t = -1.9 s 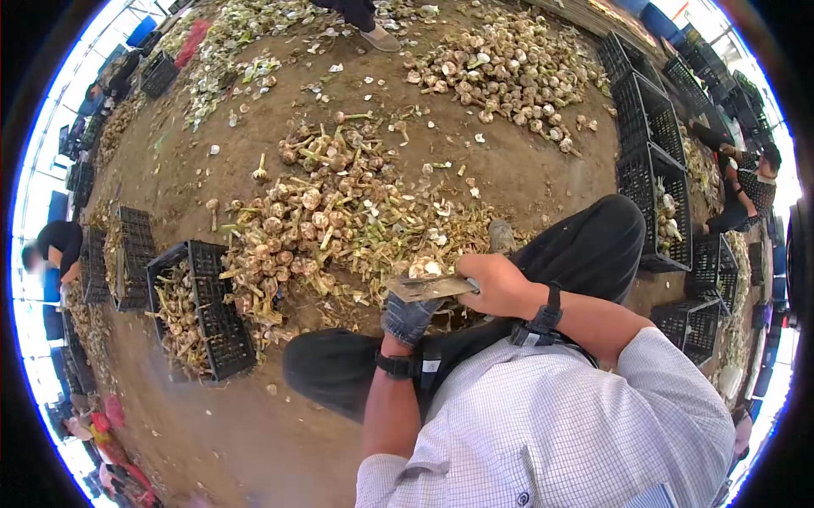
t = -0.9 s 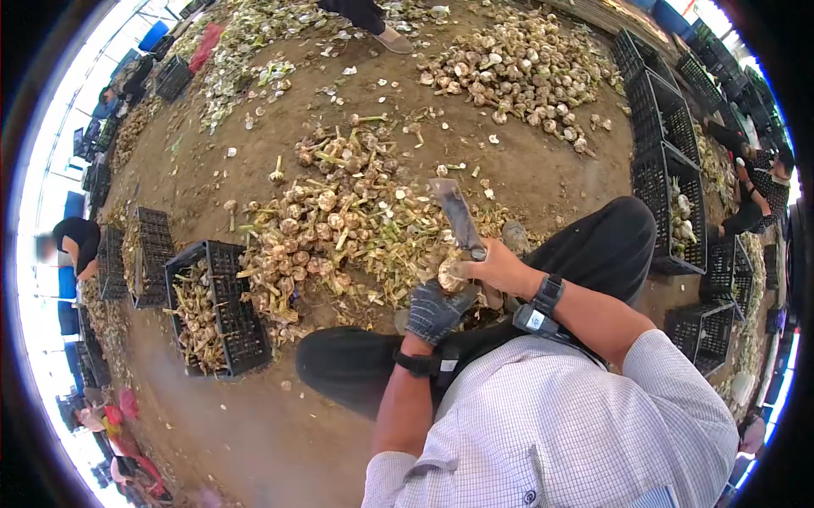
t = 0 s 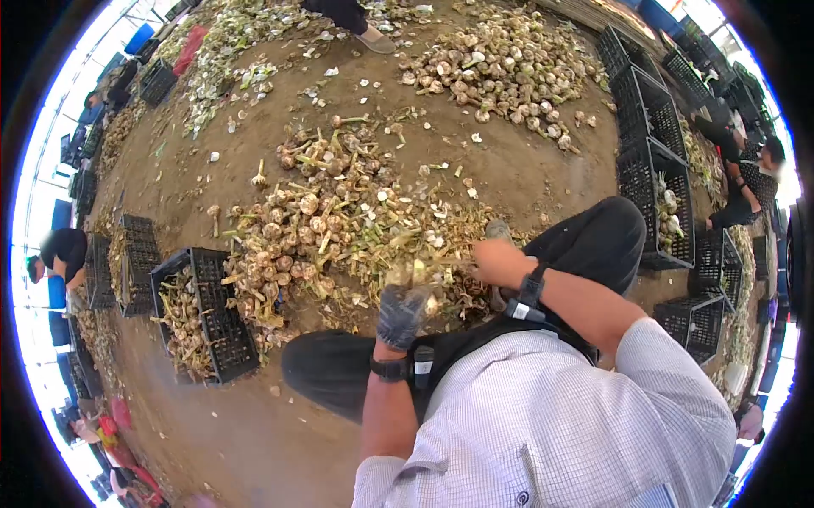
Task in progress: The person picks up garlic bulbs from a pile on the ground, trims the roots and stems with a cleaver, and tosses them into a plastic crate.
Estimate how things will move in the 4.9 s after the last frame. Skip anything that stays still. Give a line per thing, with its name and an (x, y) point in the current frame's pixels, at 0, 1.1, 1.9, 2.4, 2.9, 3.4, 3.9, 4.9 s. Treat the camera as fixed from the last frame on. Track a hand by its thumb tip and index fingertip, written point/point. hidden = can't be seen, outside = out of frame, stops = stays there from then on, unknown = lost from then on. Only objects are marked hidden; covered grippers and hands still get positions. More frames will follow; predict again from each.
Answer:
metal cleaver: (452, 263) (498, 189) (405, 216) (397, 234) (412, 299) (417, 299) (432, 239) (426, 276)
bunch of garlic bulbs: hidden (289, 290) (231, 309) (398, 276) (407, 276) (405, 283) (403, 282) (420, 309)
left hand: (419, 300)/(422, 285) (312, 306)/(308, 302) (267, 346)/(246, 323) (420, 304)/(413, 282) (427, 305)/(413, 284) (420, 313)/(412, 298) (425, 300)/(410, 277) (417, 300)/(417, 286)
right hand: (475, 270)/(483, 262) (491, 212)/(499, 211) (406, 250)/(410, 248) (400, 279)/(402, 264) (442, 305)/(444, 285) (442, 297)/(441, 280) (432, 266)/(440, 264) (448, 280)/(453, 270)

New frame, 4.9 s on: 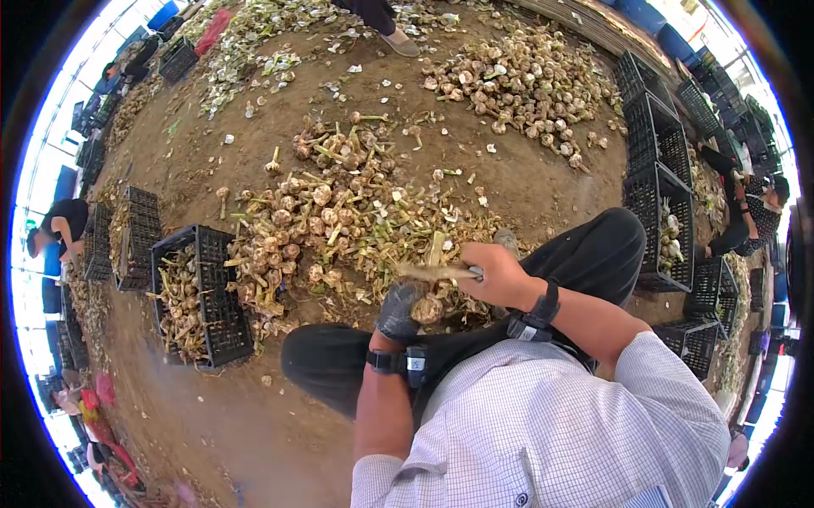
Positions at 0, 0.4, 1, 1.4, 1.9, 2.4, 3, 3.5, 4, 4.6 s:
metal cleaver: (441, 272) (447, 234) (590, 86) (499, 203) (489, 241) (437, 197) (440, 241) (437, 292) (438, 289) (465, 225)
bunch of garlic bulbs: (427, 307) (429, 270) (545, 42) hidden hidden hidden hidden hidden hidden hidden
bunch of garlic bulbs: hidden hidden hidden hidden (322, 276) (296, 245) (417, 276) (424, 274) (421, 279) (437, 271)
left hand: (428, 296)/(429, 282) (443, 285)/(431, 283) (292, 298)/(297, 296) (331, 325)/(327, 322) (342, 284)/(338, 293) (301, 275)/(306, 277) (441, 293)/(434, 281) (442, 302)/(435, 286) (441, 305)/(431, 284) (444, 295)/(438, 275)
right hand: (462, 278)/(468, 268) (451, 265)/(460, 261) (561, 103)/(560, 110) (492, 229)/(499, 229) (488, 261)/(497, 253) (434, 232)/(436, 235) (449, 269)/(451, 257) (462, 295)/(471, 277) (462, 292)/(463, 278) (454, 281)/(453, 259)

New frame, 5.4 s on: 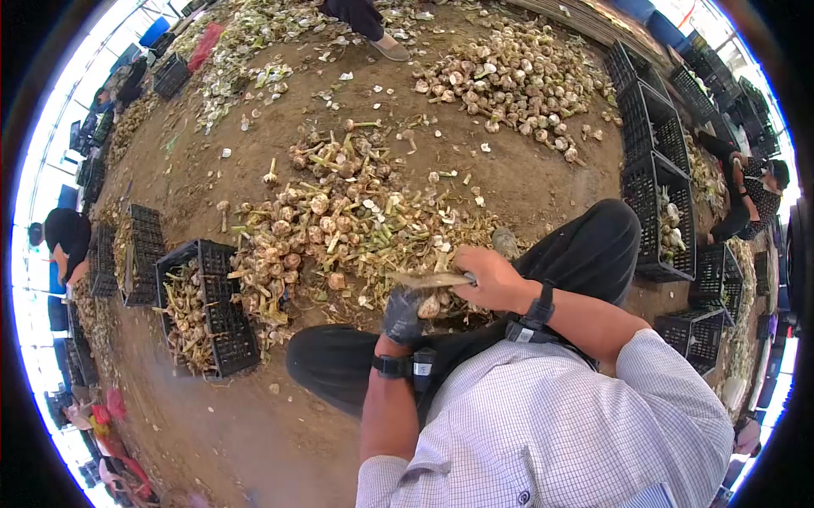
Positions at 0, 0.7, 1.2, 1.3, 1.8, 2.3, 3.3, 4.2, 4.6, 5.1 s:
metal cleaver: (438, 279) (457, 223) (520, 123) (502, 165) (492, 235) (462, 248) (412, 299) (444, 279) (450, 240) (428, 276)
bunch of garlic bulbs: (429, 305) (421, 287) hidden hidden hidden hidden hidden hidden hidden hidden
bunch of garlic bulbs: hidden hidden hidden hidden hidden (268, 313) (398, 276) (394, 304) (439, 278) (437, 259)
left hand: (428, 298)/(434, 287) (428, 301)/(416, 291) (319, 311)/(312, 309) (326, 309)/(320, 306) (337, 297)/(328, 295) (271, 314)/(264, 312) (423, 307)/(410, 291) (416, 315)/(401, 297) (452, 301)/(431, 290) (453, 294)/(443, 275)
right hand: (460, 283)/(459, 270) (461, 258)/(467, 250) (508, 152)/(512, 156) (494, 193)/(501, 195) (484, 255)/(496, 250) (457, 260)/(471, 253) (445, 305)/(448, 283) (472, 288)/(476, 282) (450, 280)/(449, 266) (449, 286)/(453, 266)

